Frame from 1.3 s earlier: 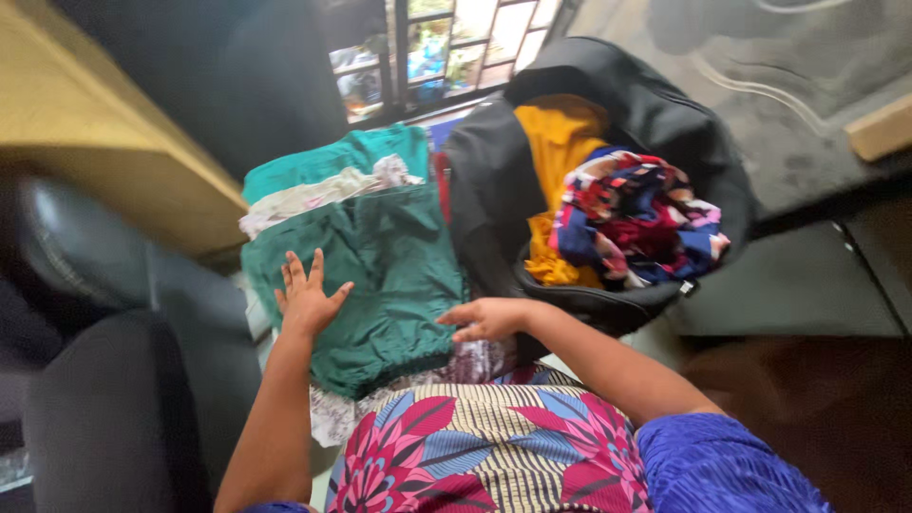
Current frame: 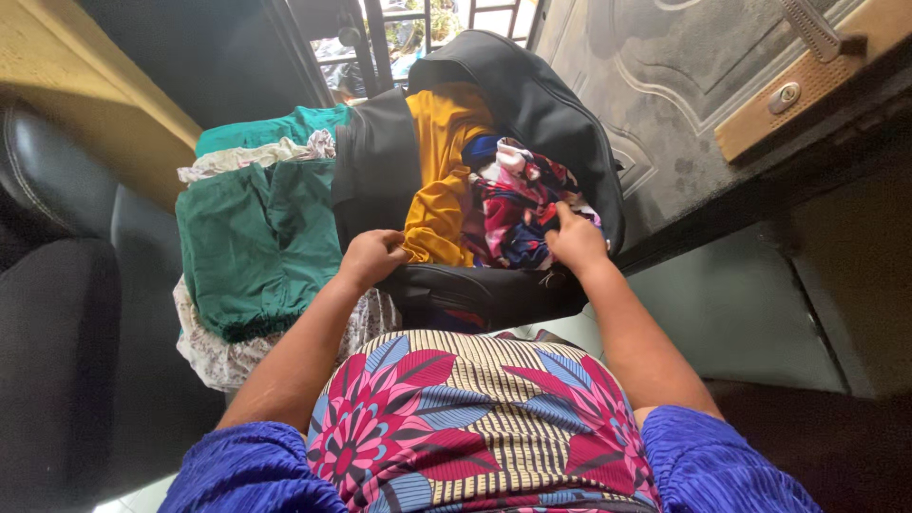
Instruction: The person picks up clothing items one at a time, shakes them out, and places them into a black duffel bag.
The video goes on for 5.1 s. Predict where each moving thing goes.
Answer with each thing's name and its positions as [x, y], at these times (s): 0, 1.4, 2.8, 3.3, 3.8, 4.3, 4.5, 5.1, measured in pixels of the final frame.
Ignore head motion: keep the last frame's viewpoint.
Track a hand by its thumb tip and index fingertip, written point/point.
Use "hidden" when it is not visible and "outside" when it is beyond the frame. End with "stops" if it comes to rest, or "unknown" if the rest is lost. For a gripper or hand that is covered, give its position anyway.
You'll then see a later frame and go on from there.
mustard yellow top: [442, 178] [499, 225] [471, 192] [446, 178] [467, 181] [467, 184] [471, 174] [476, 168]
left hand: [402, 252]/[402, 240] [453, 261]/[445, 182] [468, 254]/[457, 210] [391, 93]/[407, 70] [414, 211]/[418, 199] [442, 243]/[435, 230] [468, 223]/[479, 200] [444, 138]/[444, 133]
right hand: [555, 230]/[562, 202] [536, 250]/[519, 238] [531, 250]/[524, 204] [481, 227]/[483, 193] [551, 225]/[549, 210] [532, 226]/[535, 210] [525, 228]/[532, 222] [544, 197]/[532, 193]

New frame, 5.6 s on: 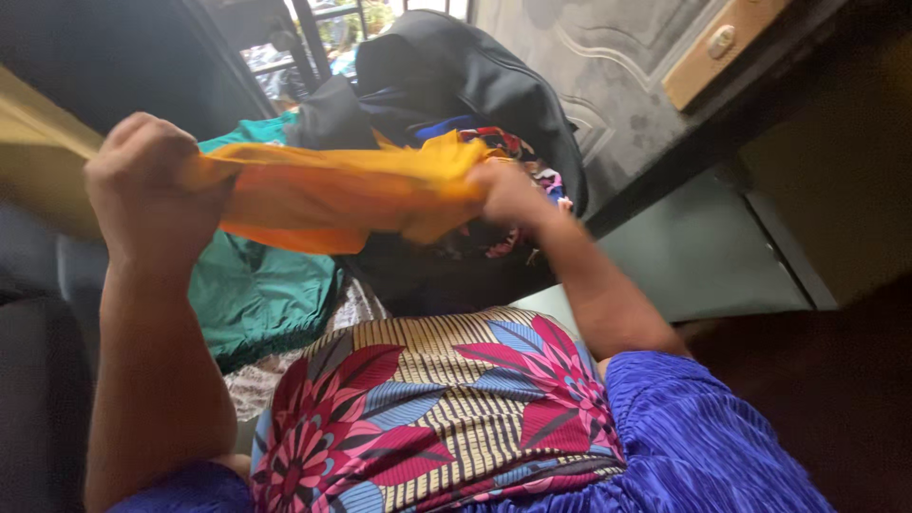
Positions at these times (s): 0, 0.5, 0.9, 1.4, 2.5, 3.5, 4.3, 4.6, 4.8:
mustard yellow top: [349, 192] [370, 198] [411, 230] [420, 209] [397, 155] [415, 149] [376, 177] stops
left hand: [231, 167]/[197, 166] [226, 201]/[182, 176] [258, 278]/[255, 253] [274, 292]/[272, 268] [168, 78]/[185, 76] [307, 293]/[296, 251] [249, 325]/[250, 299] [230, 329]/[222, 304] [219, 329]/[227, 307]
right hand: [474, 204]/[460, 188] [524, 146]/[524, 132] [559, 235]/[558, 214] [571, 128]/[585, 108] [577, 25]/[556, 12] [619, 188]/[608, 168] [569, 219]/[550, 184] [563, 216]/[538, 186] [565, 215]/[559, 184]

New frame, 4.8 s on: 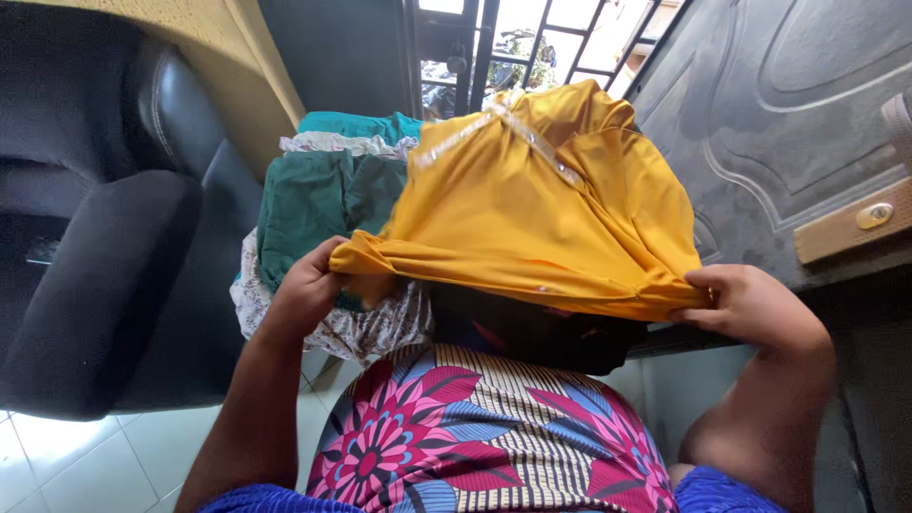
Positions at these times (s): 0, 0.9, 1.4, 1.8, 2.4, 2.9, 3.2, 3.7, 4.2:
mustard yellow top: [534, 211] [502, 195] [486, 204] [477, 201] [454, 208] [259, 216] [267, 232] [314, 58] [372, 141]
left hand: [355, 266]/[367, 251] [446, 321]/[469, 282] [380, 278]/[387, 238] [356, 295]/[378, 269] [307, 292]/[300, 261] [6, 203]/outside [45, 184]/[41, 167] outside [242, 189]/[249, 166]
right hand: [685, 320]/[691, 288] [457, 298]/[451, 246] [425, 290]/[425, 240] [384, 294]/[372, 250] [353, 280]/[345, 249] [440, 196]/[446, 175] [439, 192]/[427, 174] outside [468, 180]/[469, 154]

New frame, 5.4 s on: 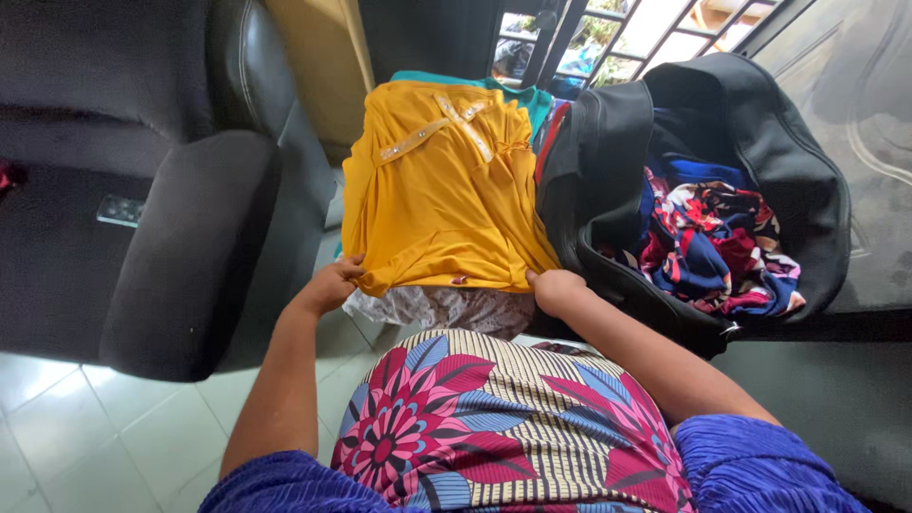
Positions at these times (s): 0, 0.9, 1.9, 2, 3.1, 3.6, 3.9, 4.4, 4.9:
mustard yellow top: [445, 192] [442, 209] [475, 237] stops
navy, red and pink floral garment: [717, 249] [717, 249] [717, 249] [717, 249] [719, 291] [757, 306] [738, 301] [679, 251] [675, 251]
left hand: [361, 282]/[373, 271] [421, 285]/[418, 259] [430, 284]/[428, 265] [436, 269]/[430, 259] [649, 289]/[646, 251] [710, 332]/[733, 287] [701, 302]/[706, 280] [651, 186]/[672, 176] [630, 189]/[653, 181]
right hand: [541, 285]/[531, 275] [497, 316]/[476, 280] [570, 283]/[553, 259] [619, 267]/[619, 250] [723, 317]/[742, 289] [725, 367]/[725, 326] [751, 351]/[752, 314] [777, 318]/[802, 293] [771, 327]/[805, 282]

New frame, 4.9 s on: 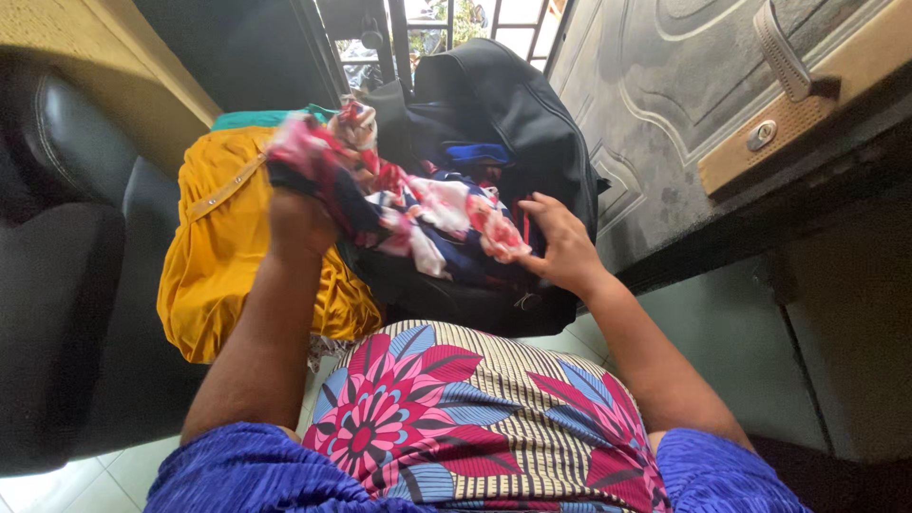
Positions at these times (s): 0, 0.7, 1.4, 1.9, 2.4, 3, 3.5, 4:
navy, red and pink floral garment: [399, 200] [440, 211] [455, 223] [454, 227] [466, 225] [453, 206] [448, 234] [458, 238]
left hand: [295, 143]/[324, 133] [270, 177]/[270, 154] [406, 244]/[401, 220] [397, 270]/[397, 232] [383, 259]/[389, 242] [312, 140]/[323, 140] [320, 257]/[332, 239] [361, 265]/[369, 260]
right hand: [518, 255]/[526, 205] [628, 202]/[627, 198] [572, 269]/[562, 258] [542, 260]/[543, 225] [609, 169]/[604, 167] [617, 180]/[620, 171] [592, 291]/[573, 250] [570, 269]/[554, 251]

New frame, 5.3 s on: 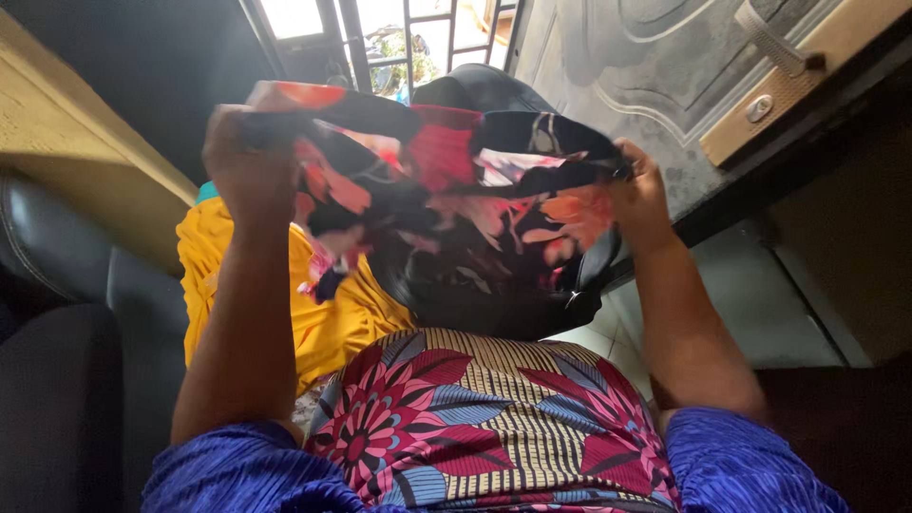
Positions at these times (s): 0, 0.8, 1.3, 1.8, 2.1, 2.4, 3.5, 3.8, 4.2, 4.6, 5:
navy, red and pink floral garment: [435, 185] [436, 237] [406, 244] [351, 259] [345, 251] [337, 211] [352, 220] [341, 239] [305, 252] [311, 250] [300, 212]
left hand: [296, 120]/[287, 134] [481, 242]/[484, 227] [408, 252]/[404, 215] [216, 303]/[194, 276] [205, 293]/[195, 266] [171, 279]/[144, 257] [12, 279]/[23, 245] outside/[6, 257] outside outside outside
right hand: [599, 161]/[597, 168] [485, 266]/[469, 232] [471, 281]/[463, 234] [508, 196]/[515, 165] [503, 172]/[513, 132] [512, 116]/[551, 70] [613, 133]/[635, 96] [551, 178]/[555, 136] [487, 246]/[471, 200] [538, 150]/[536, 118] [538, 107]/[567, 78]

